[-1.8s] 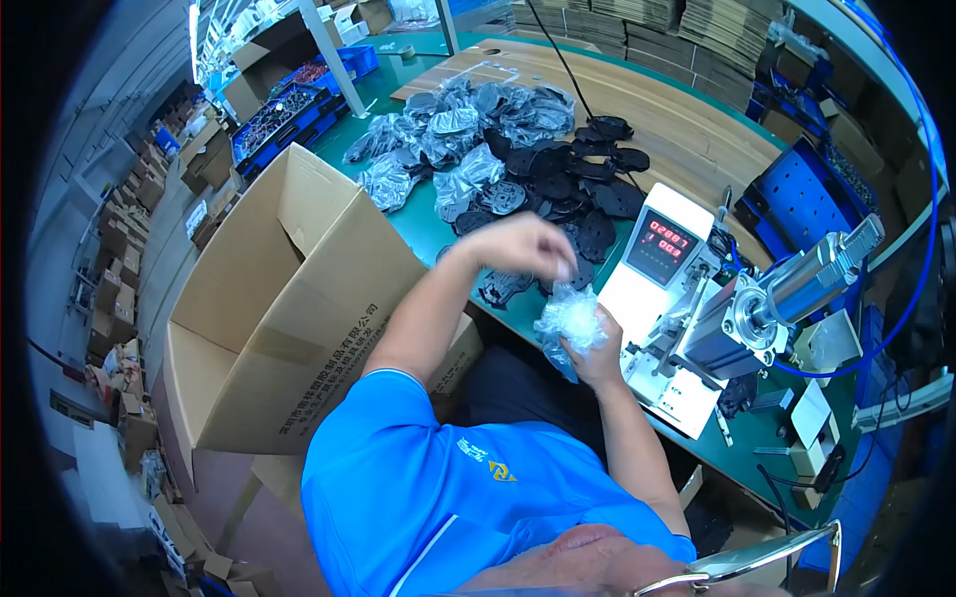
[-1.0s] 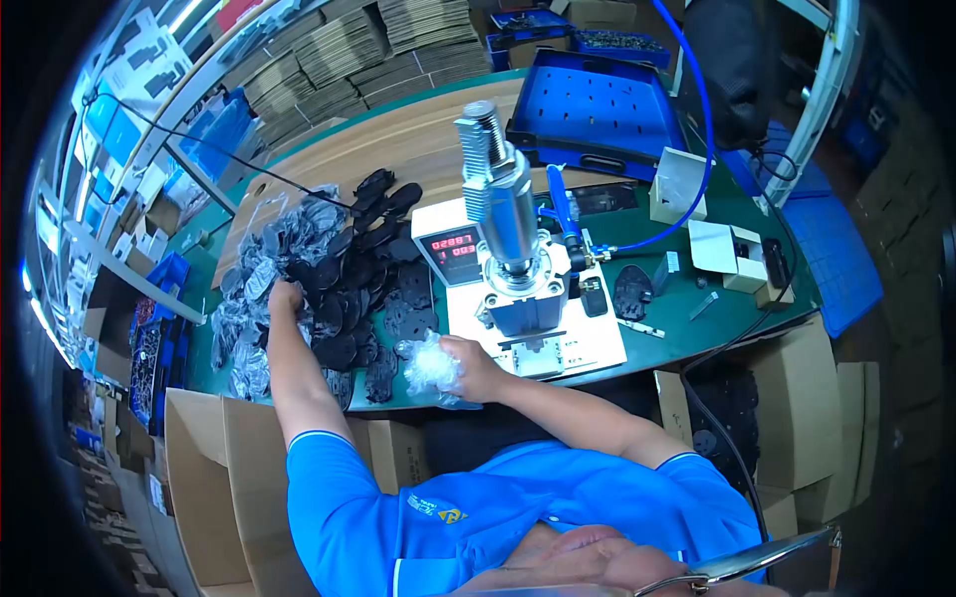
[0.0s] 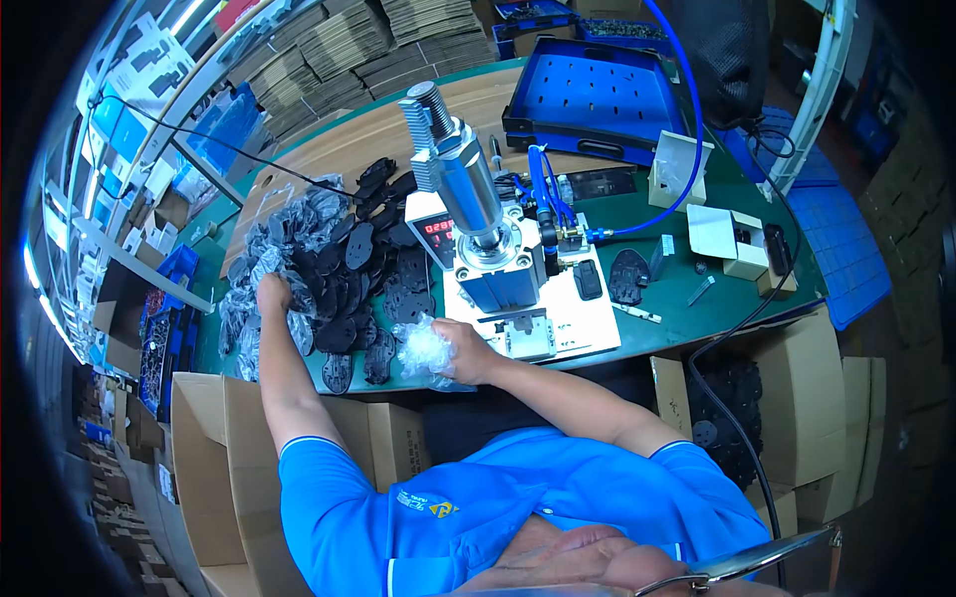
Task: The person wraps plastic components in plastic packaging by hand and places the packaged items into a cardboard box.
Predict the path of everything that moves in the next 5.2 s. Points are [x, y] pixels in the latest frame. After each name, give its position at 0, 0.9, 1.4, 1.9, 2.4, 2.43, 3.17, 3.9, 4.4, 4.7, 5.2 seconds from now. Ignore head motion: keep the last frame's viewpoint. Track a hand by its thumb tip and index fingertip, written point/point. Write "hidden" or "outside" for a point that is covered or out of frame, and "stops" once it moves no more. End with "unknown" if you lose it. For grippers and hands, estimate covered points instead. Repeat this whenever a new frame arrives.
small clear plastic bag: [276, 264] [304, 246] [313, 249] [344, 258] hidden hidden hidden hidden hidden hidden hidden
small clear plastic bag: hidden hidden hidden hidden [263, 276] [263, 276] [265, 269] [347, 263] hidden hidden hidden
left hand: [281, 278]/[280, 283] [287, 265]/[286, 266] [331, 262]/[324, 246] [329, 274]/[329, 271] [290, 289]/[280, 294] [290, 291]/[278, 297] [256, 272]/[258, 276] [342, 269]/[348, 268] [284, 277]/[263, 254] [277, 281]/[266, 268] [271, 269]/[268, 270]

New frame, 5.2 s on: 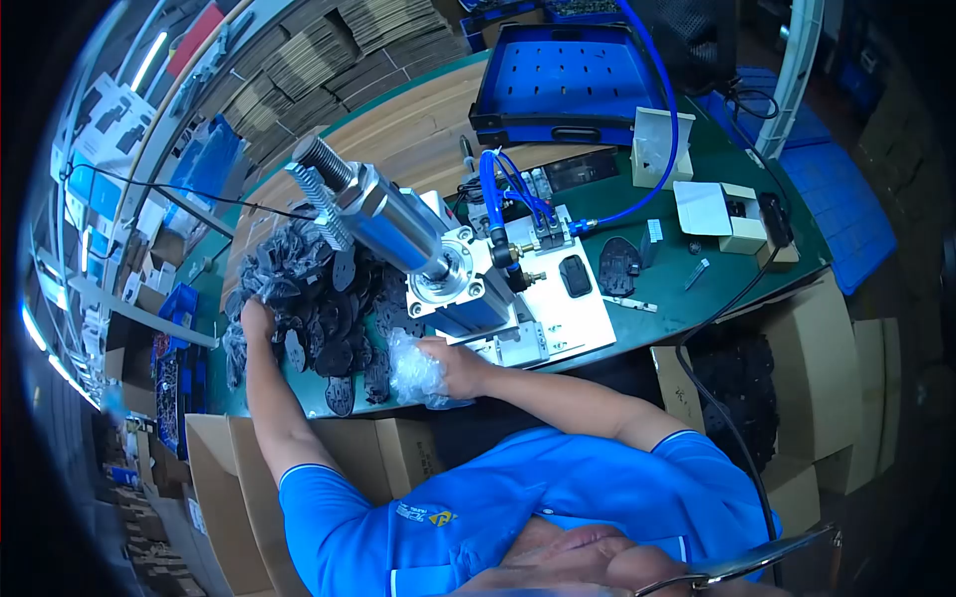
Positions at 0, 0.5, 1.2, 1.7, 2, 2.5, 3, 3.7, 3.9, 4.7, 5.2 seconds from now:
small clear plastic bag: [257, 296] [396, 338] hidden hidden hidden hidden hidden hidden hidden hidden hidden
bunch of bagged black plates: hidden hidden [260, 291] [260, 291] [260, 291] [259, 295] [239, 283] [342, 310] [352, 325] stops
small clear plastic bag: hidden hidden hidden hidden hidden hidden hidden hidden hidden [332, 270] [324, 295]
left hand: [262, 302]/[261, 302] [373, 354]/[379, 341] [267, 296]/[255, 313] [265, 287]/[249, 311] [273, 285]/[254, 307] [275, 291]/[253, 309] [256, 275]/[239, 298] [372, 321]/[329, 299] [330, 315]/[309, 310] [338, 282]/[334, 278] [326, 291]/[321, 287]
right hand: [429, 389]/[412, 354] [431, 383]/[409, 340] [410, 389]/[400, 361] [409, 390]/[405, 363] [407, 389]/[405, 365] [408, 385]/[404, 365] [415, 388]/[408, 365] [425, 391]/[415, 372] [425, 392]/[417, 373] [427, 398]/[418, 381] [430, 399]/[417, 377]

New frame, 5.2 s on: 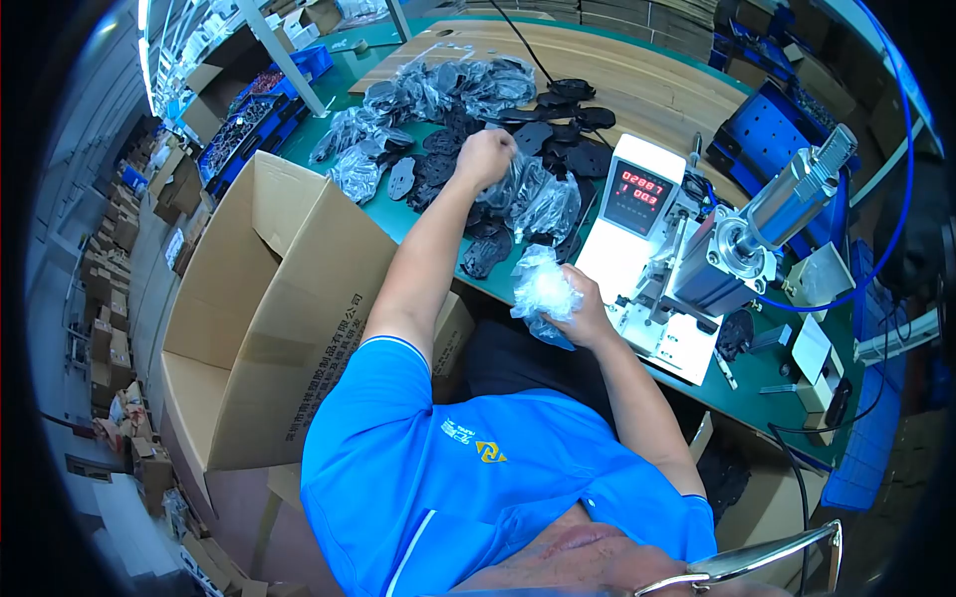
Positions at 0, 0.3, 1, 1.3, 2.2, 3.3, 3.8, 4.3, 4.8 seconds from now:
small clear plastic bag: hidden hidden [519, 177] [512, 177] [524, 160] [507, 145] [564, 257] hidden hidden
small clear plastic bag: hidden hidden hidden hidden hidden [531, 199] [531, 199] [548, 194] [521, 172]
left hand: [511, 148]/[506, 141] [473, 131]/[476, 124] [496, 200]/[503, 187] [481, 184]/[480, 168] [494, 160]/[490, 164] [493, 111]/[491, 115] [543, 272]/[546, 265] [545, 176]/[540, 164] [500, 155]/[500, 150]
right hand: [540, 313]/[547, 286] [539, 301]/[552, 254] [540, 300]/[549, 287] [539, 303]/[550, 291] [540, 305]/[550, 293] [544, 303]/[544, 283] [546, 295]/[553, 277] [543, 299]/[545, 268] [543, 296]/[546, 261]

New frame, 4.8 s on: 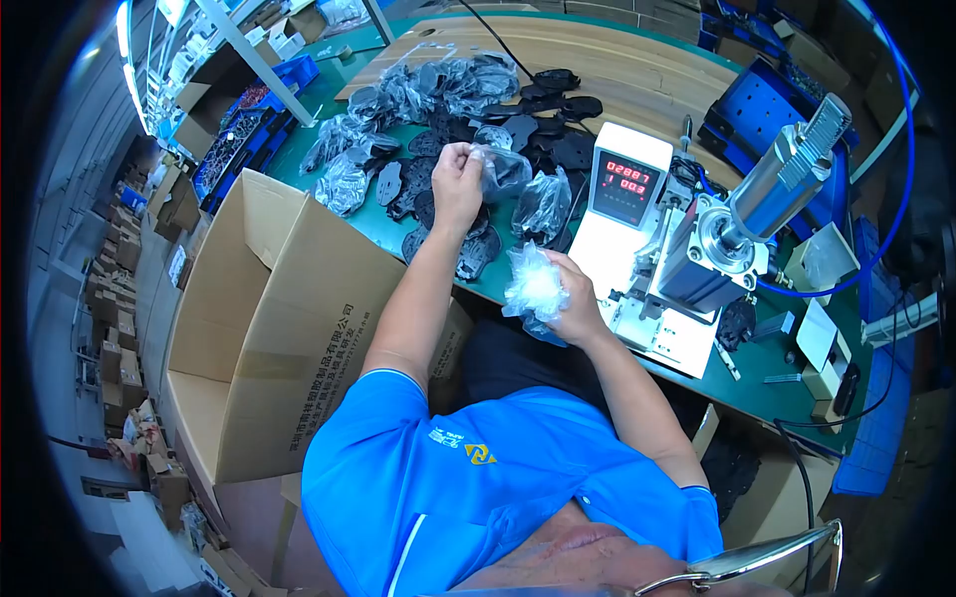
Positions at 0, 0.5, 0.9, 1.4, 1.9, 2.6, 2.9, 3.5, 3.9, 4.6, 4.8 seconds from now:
bundle of crumpled clear plastic bags: [535, 291] [533, 289] [531, 290] [530, 291] [532, 292] [534, 298] [532, 284] [531, 285] [545, 298] [567, 352] [576, 352]
small clear plastic bag: [502, 170] [478, 135] [490, 155] [510, 167] [474, 111] [537, 268] hidden hidden hidden hidden hidden
clear plastic bag: [544, 204] [544, 204] [544, 204] [544, 204] [544, 204] [544, 204] [546, 208] [536, 121] [510, 216] [511, 272] [515, 277]
left hand: [480, 154]/[479, 150] [458, 128]/[454, 126] [475, 148]/[464, 135] [478, 178]/[470, 163] [440, 101]/[441, 94] [540, 263]/[549, 264] [558, 183]/[551, 177] [501, 121]/[501, 121] [443, 225]/[462, 220] [451, 268]/[470, 263] [453, 270]/[474, 266]
right hand: [531, 296]/[533, 260] [529, 298]/[531, 262] [533, 304]/[536, 284] [530, 305]/[534, 288] [534, 306]/[540, 291] [531, 299]/[531, 273] [531, 301]/[535, 284] [530, 302]/[535, 284] [536, 325]/[540, 292] [554, 372]/[564, 297] [572, 382]/[583, 317]

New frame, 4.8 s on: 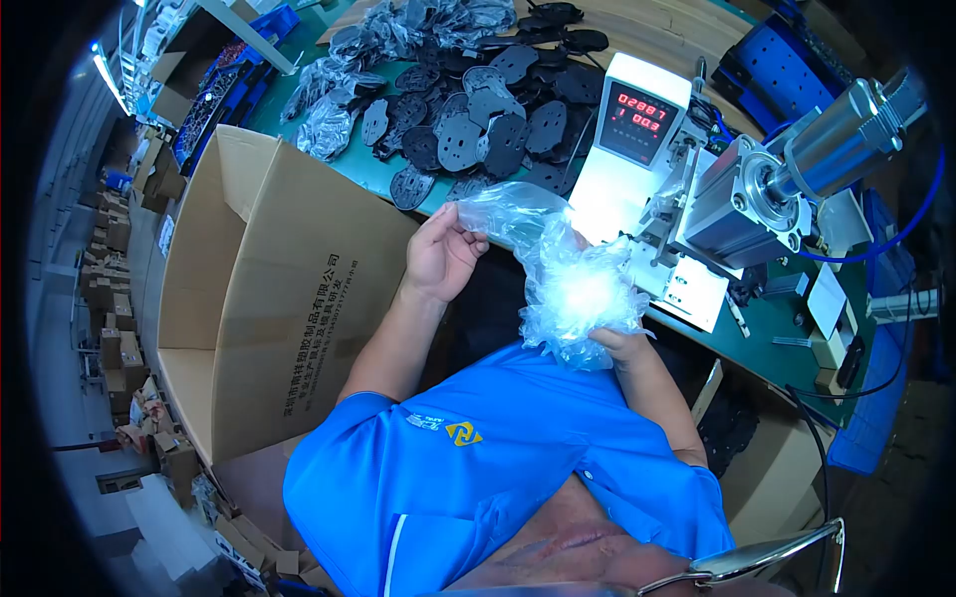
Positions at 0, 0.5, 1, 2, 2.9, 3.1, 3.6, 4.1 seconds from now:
bundle of crumpled clear plastic bags: [583, 300] [586, 298] [592, 294] [555, 314] [562, 304] [560, 295] [571, 282] [575, 289]
clear plastic bag: [515, 216] [526, 221] [539, 244] [541, 265] [542, 262] [558, 268] [568, 255] [569, 259]
left hand: [446, 210]/[469, 205] [460, 212]/[478, 209] [487, 223]/[497, 218] [533, 278]/[537, 280] [564, 308]/[565, 307] [575, 327]/[576, 325] [568, 327]/[567, 325] [549, 314]/[553, 305]
right hand: [579, 333]/[591, 261] [591, 325]/[590, 249] [582, 325]/[593, 257] [551, 327]/[557, 295] [553, 304]/[558, 284] [550, 310]/[558, 294] [561, 288]/[559, 281] [565, 284]/[557, 278]

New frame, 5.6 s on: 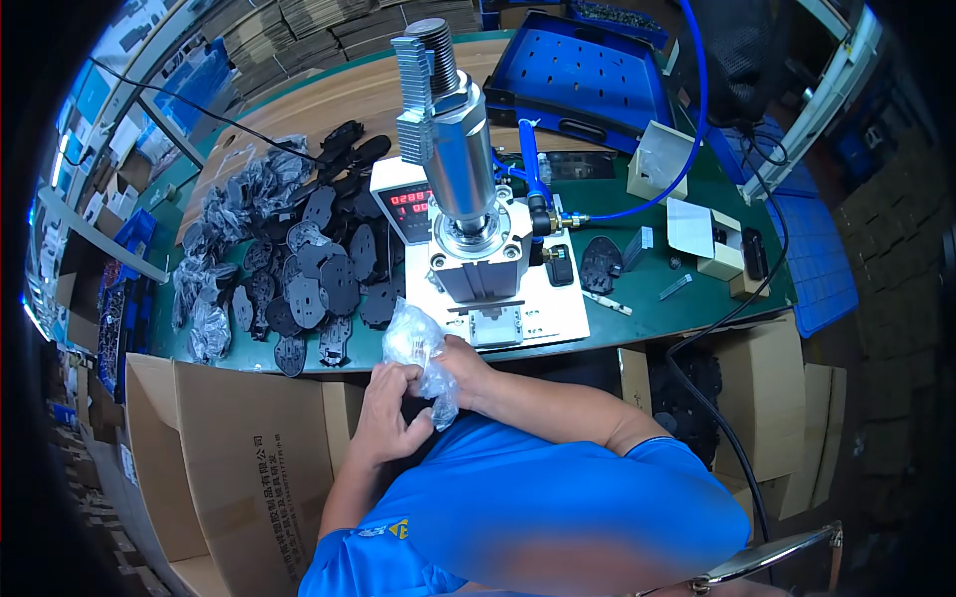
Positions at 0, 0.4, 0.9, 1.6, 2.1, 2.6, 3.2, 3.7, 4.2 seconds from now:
bundle of crumpled clear plastic bags: [421, 360] [405, 352] [393, 341] [390, 336] [390, 337] [389, 346] [382, 359] [391, 366] [397, 383]
clear plastic bag: [412, 337] [399, 340] [390, 333] [387, 330] [387, 331] [386, 341] [379, 355] [388, 363] [394, 383]
left hand: [429, 399]/[420, 386] [418, 395]/[410, 394] [401, 377]/[401, 380] [418, 382]/[417, 376] [420, 391]/[419, 380] [415, 391]/[411, 387] [401, 388]/[400, 380] [421, 397]/[422, 392] [439, 436]/[432, 414]
right hand: [411, 354]/[404, 349] [397, 361]/[391, 354] [391, 352]/[384, 348] [393, 348]/[391, 343] [397, 349]/[390, 334] [401, 358]/[386, 343] [390, 374]/[382, 354] [402, 372]/[386, 354] [408, 400]/[389, 367]

